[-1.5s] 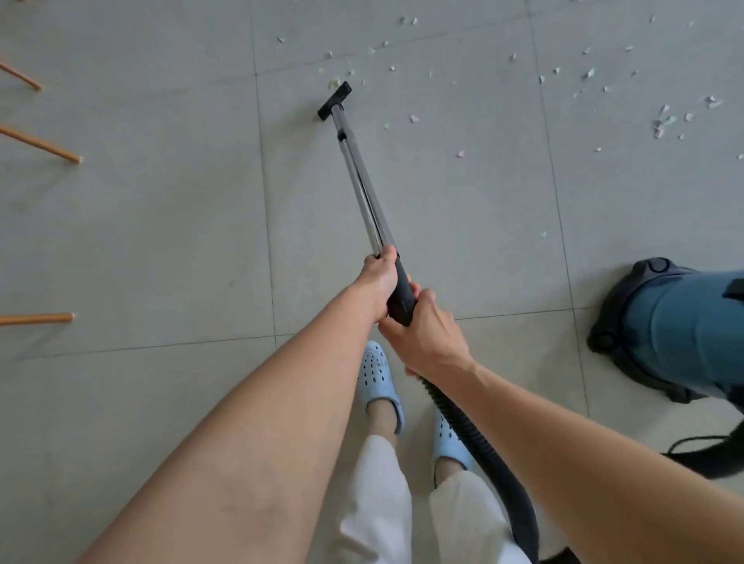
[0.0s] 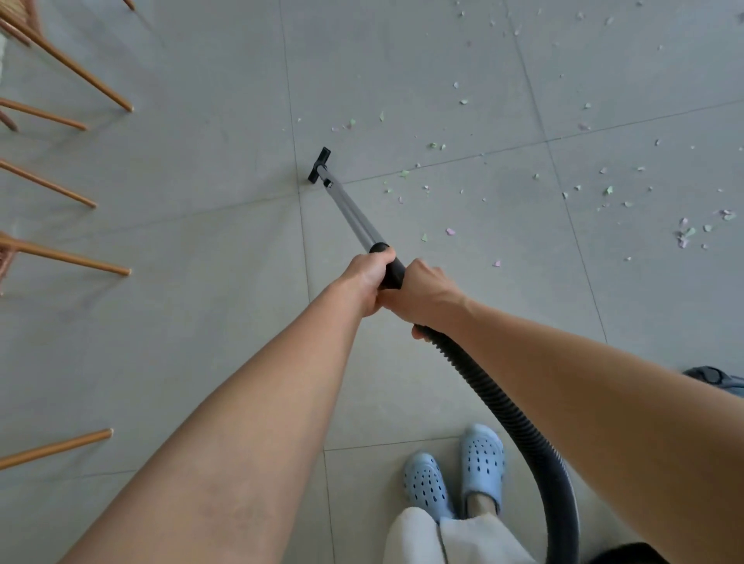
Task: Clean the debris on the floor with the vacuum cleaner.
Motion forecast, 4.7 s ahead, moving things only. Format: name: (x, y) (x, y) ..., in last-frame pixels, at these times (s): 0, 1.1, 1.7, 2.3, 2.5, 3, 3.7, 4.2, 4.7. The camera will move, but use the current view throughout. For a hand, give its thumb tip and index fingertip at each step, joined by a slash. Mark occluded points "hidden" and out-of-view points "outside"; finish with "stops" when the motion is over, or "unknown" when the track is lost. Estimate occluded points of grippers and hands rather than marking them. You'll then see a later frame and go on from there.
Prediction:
vacuum cleaner wand with black hose: (367, 233) (321, 125) (269, 80) (246, 75) (246, 99) (269, 142) (212, 83) (176, 21) (206, 2)
left hand: (395, 252)/(394, 265) (348, 150)/(346, 164) (296, 107)/(294, 123) (274, 102)/(272, 118) (277, 126)/(277, 143) (301, 168)/(302, 183) (241, 107)/(245, 123) (201, 48)/(206, 62) (228, 28)/(231, 44)
right hand: (386, 296)/(409, 292) (335, 182)/(355, 180) (275, 130)/(290, 131) (244, 122)/(256, 126) (247, 148)/(261, 154) (280, 200)/(296, 201) (216, 130)/(232, 130) (175, 63)/(190, 61) (200, 43)/(214, 45)

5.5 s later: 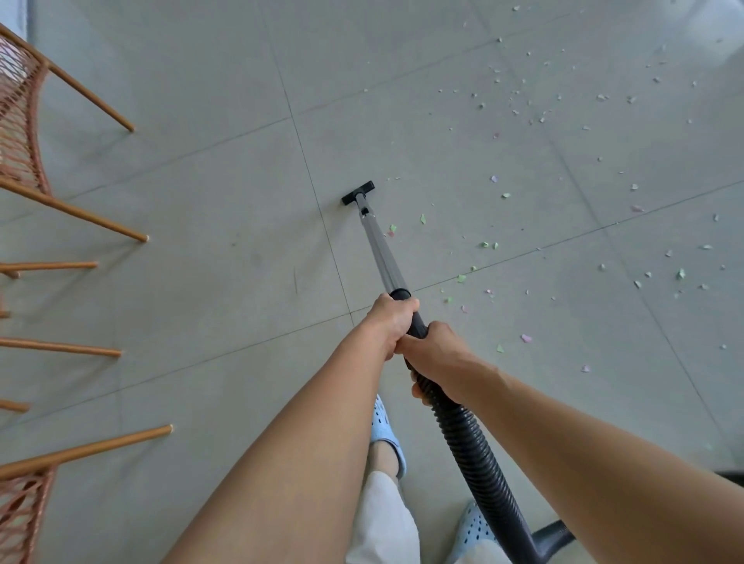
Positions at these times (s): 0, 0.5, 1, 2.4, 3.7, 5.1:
vacuum cleaner wand with black hose: (391, 272) (422, 320) (451, 273) (393, 62) (405, 29) (461, 243)
left hand: (415, 301)/(404, 304) (448, 350)/(435, 350) (473, 306)/(459, 307) (411, 93)/(405, 106) (419, 54)/(417, 61) (478, 272)/(468, 275)
right hand: (399, 347)/(413, 351) (441, 403)/(454, 405) (460, 348)/(475, 353) (397, 108)/(408, 110) (406, 72)/(418, 72) (494, 335)/(498, 314)

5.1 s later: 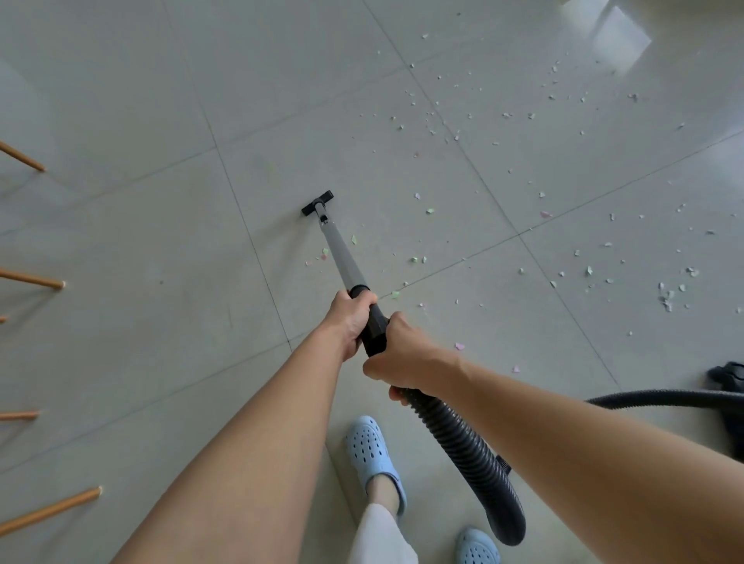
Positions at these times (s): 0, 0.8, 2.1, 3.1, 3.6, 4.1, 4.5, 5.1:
vacuum cleaner wand with black hose: (350, 273) (395, 381) (380, 357) (488, 484) (444, 431) (417, 337) (434, 329) (547, 452)
left hand: (374, 298)/(370, 300) (418, 396)/(408, 392) (411, 378)/(382, 357) (506, 481)/(466, 452) (463, 452)/(448, 440) (430, 356)/(420, 353) (448, 350)/(437, 345) (551, 468)/(535, 454)
right hand: (380, 362)/(385, 341) (445, 489)/(445, 463) (397, 445)/(423, 451) outside (472, 563)/(491, 560) (432, 430)/(445, 429) (454, 423)/(468, 422) outside

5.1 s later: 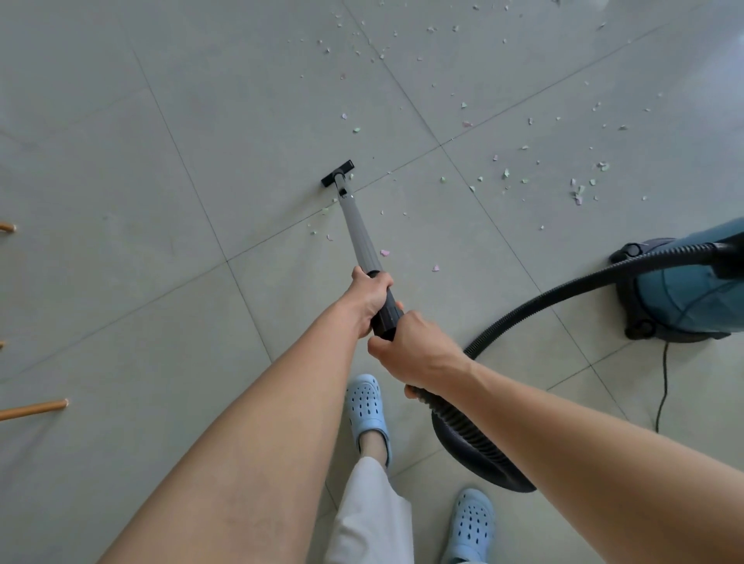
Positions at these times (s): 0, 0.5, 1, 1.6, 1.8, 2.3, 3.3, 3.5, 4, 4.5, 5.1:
vacuum cleaner wand with black hose: (367, 256) (415, 311) (384, 316) (371, 358) (385, 369) (418, 381) (467, 342) (521, 368) (530, 397) (529, 472) (581, 487)
left hand: (387, 282)/(379, 277) (430, 331)/(413, 324) (399, 336)/(380, 325) (396, 371)/(378, 363) (410, 385)/(392, 375) (443, 399)/(422, 382) (485, 362)/(466, 352) (538, 391)/(516, 376) (536, 417)/(507, 397) (540, 474)/(497, 441) (589, 491)/(545, 468)
right hand: (380, 340)/(392, 339) (420, 398)/(440, 417) (394, 401)/(410, 423) (395, 451)/(418, 469) (415, 470)/(436, 482) (457, 483)/(494, 488) (494, 439)/(522, 435) (550, 474)/(580, 475) (574, 519)/(589, 546) outside outside

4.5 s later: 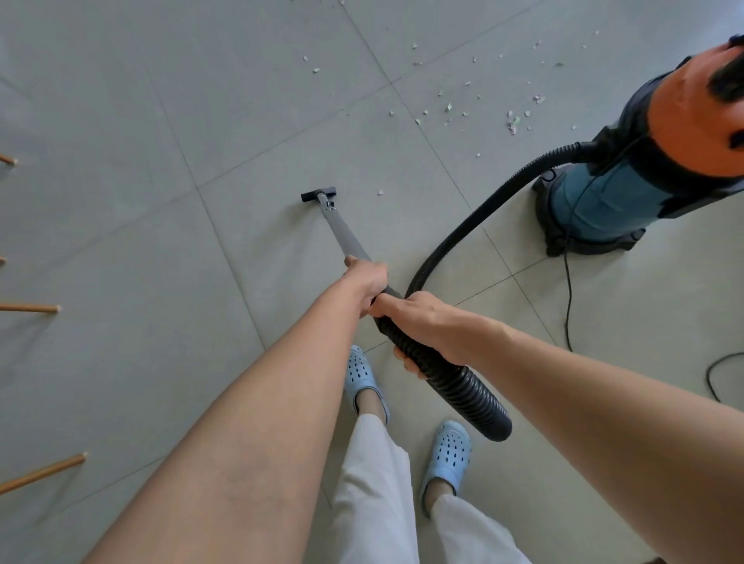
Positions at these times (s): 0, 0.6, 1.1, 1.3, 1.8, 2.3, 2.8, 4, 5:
vacuum cleaner wand with black hose: (353, 249) (392, 260) (443, 272) (447, 272) (429, 226) (400, 136) (385, 140) (368, 142) (295, 27)
left hand: (379, 271)/(358, 259) (415, 283)/(395, 280) (468, 303)/(448, 295) (469, 302)/(450, 295) (445, 262)/(430, 254) (410, 168)/(399, 163) (398, 174)/(388, 168) (384, 172)/(368, 168) (312, 59)/(306, 63)
right hand: (370, 311)/(391, 331) (417, 328)/(437, 342) (469, 356)/(498, 349) (467, 354)/(498, 352) (442, 301)/(458, 315) (392, 188)/(400, 205) (376, 200)/(387, 217) (372, 205)/(392, 202) (295, 71)/(300, 66)

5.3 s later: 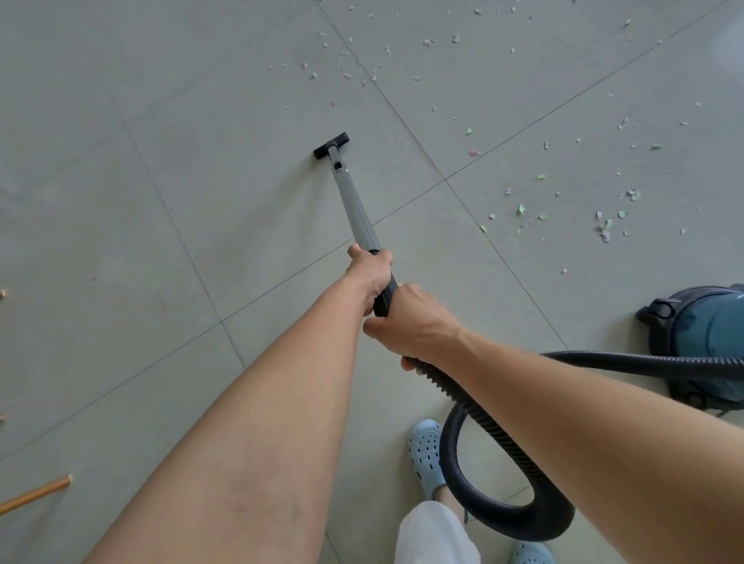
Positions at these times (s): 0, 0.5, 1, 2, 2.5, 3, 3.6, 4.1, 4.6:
vacuum cleaner wand with black hose: (365, 235) (391, 318) (437, 390) (340, 206) (301, 97) (233, 13) outside (239, 7) (259, 11)
left hand: (385, 259)/(370, 255) (414, 341)/(392, 333) (459, 411)/(433, 393) (364, 238)/(350, 235) (331, 129)/(314, 136) (264, 46)/(255, 59) (251, 31)/(243, 46) (272, 41)/(261, 56) (289, 47)/(281, 63)
right hand: (380, 321)/(389, 322) (416, 429)/(432, 427) (474, 528)/(490, 532) (348, 298)/(361, 301) (307, 161)/(321, 167) (230, 60)/(244, 65) (217, 37)/(229, 39) (243, 51)/(259, 56) (265, 59)/(282, 61)

